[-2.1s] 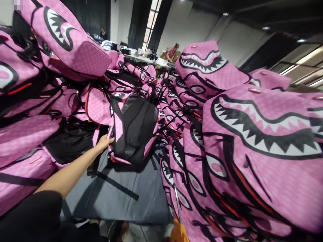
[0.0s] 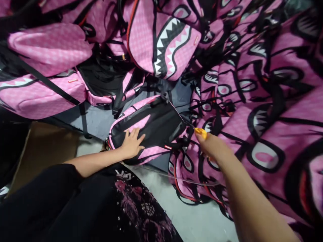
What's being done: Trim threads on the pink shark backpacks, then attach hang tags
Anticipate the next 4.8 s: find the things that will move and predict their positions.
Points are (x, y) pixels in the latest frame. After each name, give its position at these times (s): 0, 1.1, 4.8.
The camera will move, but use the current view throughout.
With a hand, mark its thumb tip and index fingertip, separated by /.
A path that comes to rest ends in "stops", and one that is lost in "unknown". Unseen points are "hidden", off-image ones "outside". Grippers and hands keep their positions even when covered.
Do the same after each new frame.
yellow air blow gun: (200, 134) (146, 184) (133, 184)
left hand: (145, 150)/(146, 137) (152, 147)/(152, 140) (126, 168)/(134, 160)
right hand: (187, 138)/(190, 143) (146, 189)/(149, 190) (132, 185)/(132, 183)

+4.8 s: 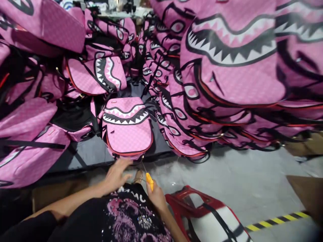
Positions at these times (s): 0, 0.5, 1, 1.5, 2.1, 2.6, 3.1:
yellow air blow gun: (150, 181) (160, 173) hidden hidden (142, 148) (147, 146) (151, 144)
pink shark backpack: (127, 128) (134, 128) (135, 130) (125, 127) (128, 127) (129, 125) (130, 125)
left hand: (131, 168)/(133, 158) (127, 116)/(126, 116) (138, 128)/(138, 130) (127, 121)/(128, 123) (135, 117)/(132, 120) (138, 117)/(134, 119) (139, 120)/(135, 121)
right hand: (148, 182)/(149, 181) (158, 175)/(152, 178) unknown

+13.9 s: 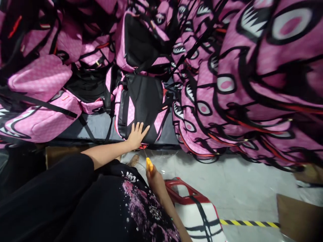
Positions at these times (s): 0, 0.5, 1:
pink shark backpack: (141, 109) (157, 103) (141, 119)
left hand: (145, 143)/(149, 128) (142, 118)/(137, 106) (136, 156)/(141, 135)

